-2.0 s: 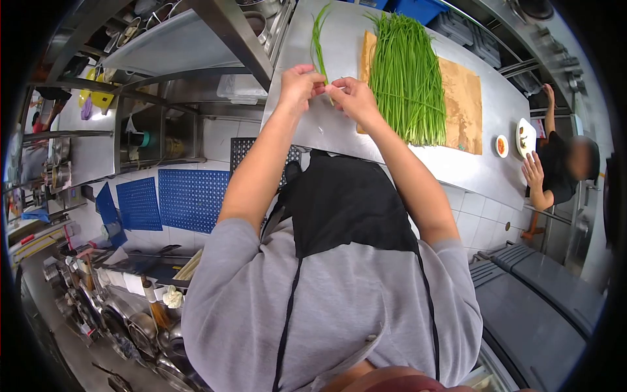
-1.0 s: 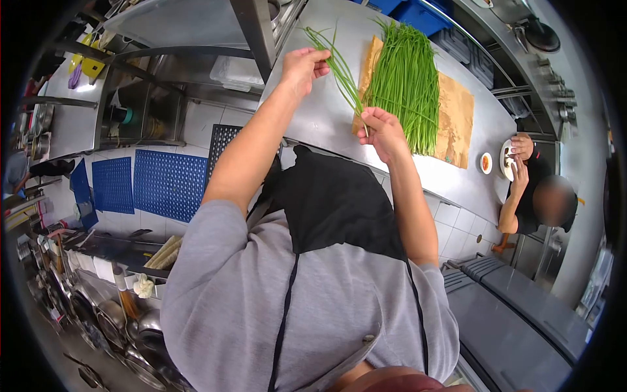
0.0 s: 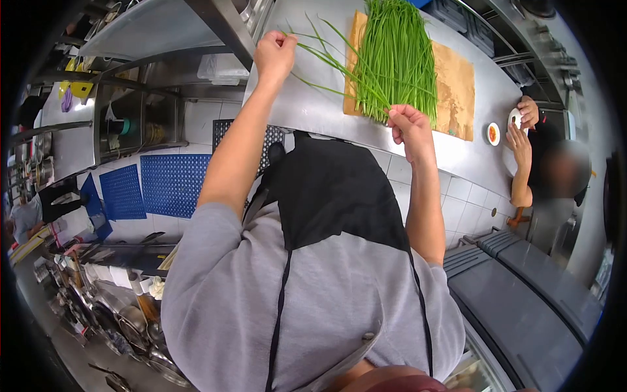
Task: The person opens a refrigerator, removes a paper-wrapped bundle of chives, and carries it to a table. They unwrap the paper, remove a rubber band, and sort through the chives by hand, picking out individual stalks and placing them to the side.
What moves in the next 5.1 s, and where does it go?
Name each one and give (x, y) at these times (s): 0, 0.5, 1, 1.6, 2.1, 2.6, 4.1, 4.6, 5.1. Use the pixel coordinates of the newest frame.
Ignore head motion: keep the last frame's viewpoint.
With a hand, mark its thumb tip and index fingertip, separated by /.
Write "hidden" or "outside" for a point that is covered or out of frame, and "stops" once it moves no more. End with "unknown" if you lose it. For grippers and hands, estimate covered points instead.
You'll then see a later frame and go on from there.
chive stalk with several leaves: (347, 73) (355, 71) (345, 47) (357, 51) (326, 10) hidden (297, 29) stops
single chive leaf: hidden hidden hidden hidden hidden hidden (469, 70) (454, 77) (458, 77)
left hand: (294, 37)/(287, 42) (241, 27)/(240, 32) (354, 65)/(361, 65) (358, 67)/(365, 68) (336, 24)/(340, 29) outside (333, 89)/(330, 77) (332, 96)/(331, 86) (340, 95)/(337, 84)
right hand: (392, 110)/(390, 110) (401, 114)/(399, 115) (367, 83)/(365, 83) (377, 81)/(373, 81) (364, 111)/(366, 118) (379, 121)/(381, 135) (465, 85)/(464, 87) (453, 97)/(450, 94) (458, 105)/(456, 95)

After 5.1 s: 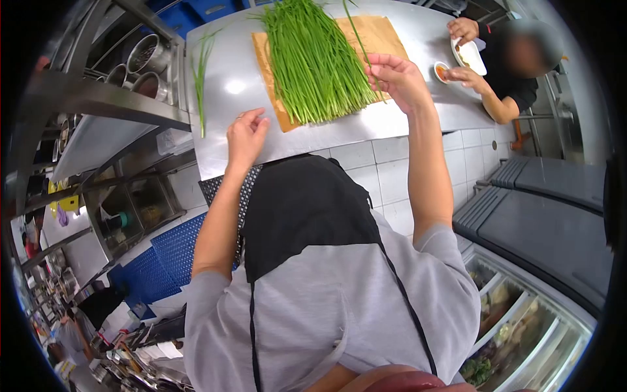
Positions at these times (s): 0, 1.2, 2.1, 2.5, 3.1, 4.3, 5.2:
single chive leaf: (360, 41) (287, 81) (316, 63) (367, 70) (361, 47) stops
left hand: (267, 120)/(261, 111) (298, 80)/(306, 84) (300, 93)/(301, 85) (264, 113)/(261, 102) (262, 118)/(260, 107) (279, 104)/(282, 97) (313, 81)/(313, 87)
right hand: (374, 68)/(368, 59) (333, 100)/(333, 102) (345, 81)/(345, 84) (390, 81)/(392, 81) (375, 65)/(375, 65) (338, 64)/(344, 64) (316, 87)/(319, 89)

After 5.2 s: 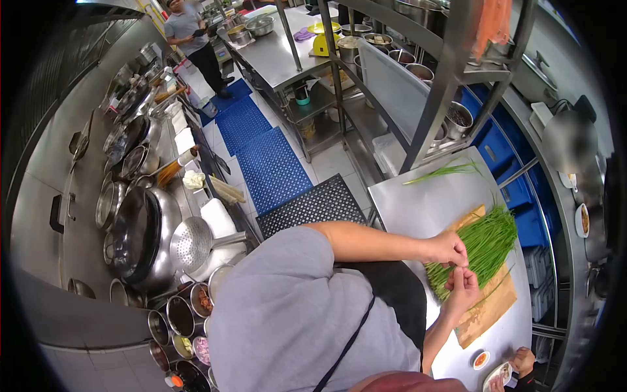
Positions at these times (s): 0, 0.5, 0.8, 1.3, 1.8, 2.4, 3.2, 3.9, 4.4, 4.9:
thin chive stalk: (462, 267) (463, 225) (466, 239) (460, 244) (467, 255) (469, 275) (471, 253) (467, 253) (468, 246) (462, 157)
left hand: (465, 264)/(460, 265) (459, 242)/(458, 245) (460, 251)/(460, 254) (459, 260)/(454, 263) (473, 224)/(470, 226) (474, 221)/(459, 225) (465, 270)/(464, 273) (464, 264)/(462, 266) (467, 253)/(468, 256) (466, 167)/(462, 162)
right hand: (460, 267)/(458, 269) (458, 252)/(456, 252) (454, 264)/(456, 264) (450, 278)/(449, 278) (457, 313)/(454, 315) (463, 316)/(461, 317) (456, 287)/(454, 287) (469, 286)/(465, 284) (476, 292)/(473, 290) (465, 313)/(468, 311)

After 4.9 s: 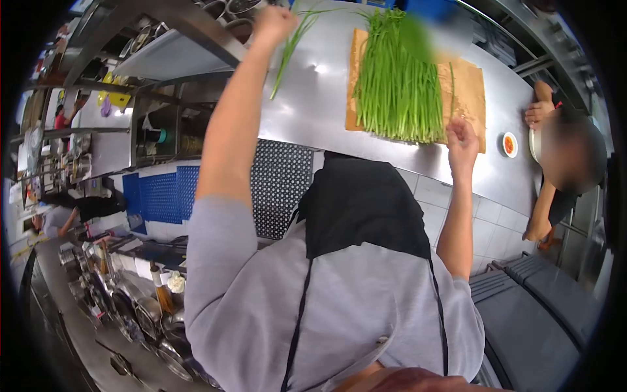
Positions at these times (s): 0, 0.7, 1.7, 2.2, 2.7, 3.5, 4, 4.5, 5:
thick leafy chive stalk: hidden hidden (429, 85) (428, 81) (427, 84) (405, 78) (410, 84) (386, 71) (374, 65)
single chive leaf: hidden hidden hidden hidden hidden hidden hidden (437, 86) (463, 94)
left hand: (297, 23)/(290, 24) (332, 91)/(327, 79) (328, 91)/(325, 80) (411, 123)/(421, 104) (437, 104)/(437, 107) (417, 104)/(416, 106) (417, 100)/(416, 104) (408, 91)/(412, 92) (384, 77)/(390, 74)
right hand: (450, 128)/(452, 124) (424, 116)/(425, 117) (433, 121)/(436, 116) (436, 113)/(441, 113) (435, 131)/(430, 134) (426, 124)/(423, 116) (429, 120)/(424, 118) (436, 108)/(434, 106) (469, 115)/(469, 113)

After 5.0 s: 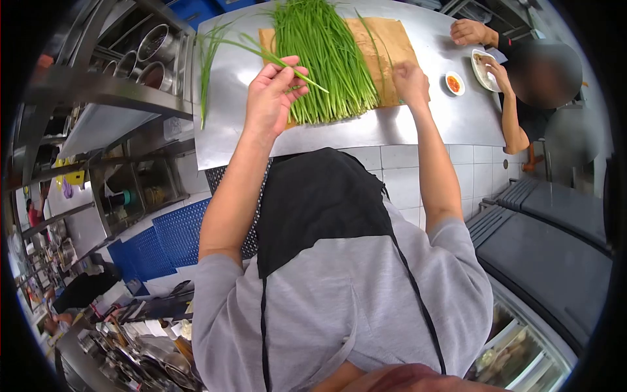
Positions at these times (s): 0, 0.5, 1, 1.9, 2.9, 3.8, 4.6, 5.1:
thick leafy chive stalk: (276, 60) (292, 54) (303, 70) (311, 72) (350, 90) (424, 63) (360, 51) (327, 54)
left hand: (290, 68)/(296, 61) (316, 72)/(313, 74) (294, 57)/(298, 61) (328, 78)/(338, 90) (273, 43)/(282, 45) (317, 78)/(303, 85) (357, 75)/(357, 80) (311, 98)/(307, 104)
right hand: (399, 70)/(399, 68) (337, 89)/(334, 85) (340, 102)/(342, 107) (340, 95)/(338, 101) (415, 134)/(415, 138) (454, 115)/(447, 118) (375, 91)/(372, 92) (337, 53)/(316, 63)

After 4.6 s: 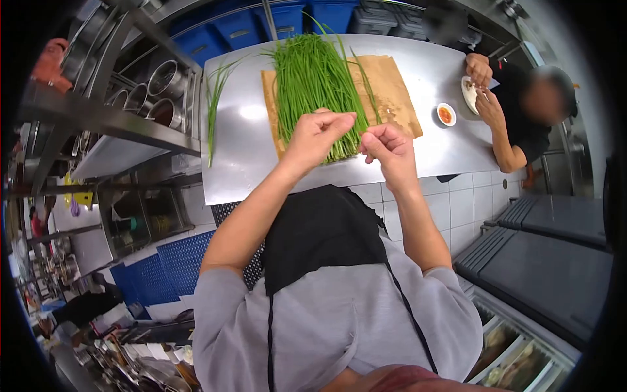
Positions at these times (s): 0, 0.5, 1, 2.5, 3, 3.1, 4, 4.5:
thick leafy chive stalk: (353, 98) (322, 104) (303, 125) (265, 162) (237, 132) (245, 130) (208, 103) (204, 109)
left hand: (350, 122)/(350, 126) (309, 146)/(306, 151) (264, 184)/(263, 187) (241, 190)/(239, 193) (252, 156)/(253, 156) (264, 142)/(263, 143) (215, 133)/(212, 129) (211, 120)/(208, 118)
right hand: (367, 136)/(364, 136) (331, 103)/(313, 111) (326, 87)/(317, 97) (366, 96)/(368, 91) (384, 81)/(384, 70) (341, 103)/(345, 98) (348, 167)/(350, 164) (339, 168)/(342, 164)

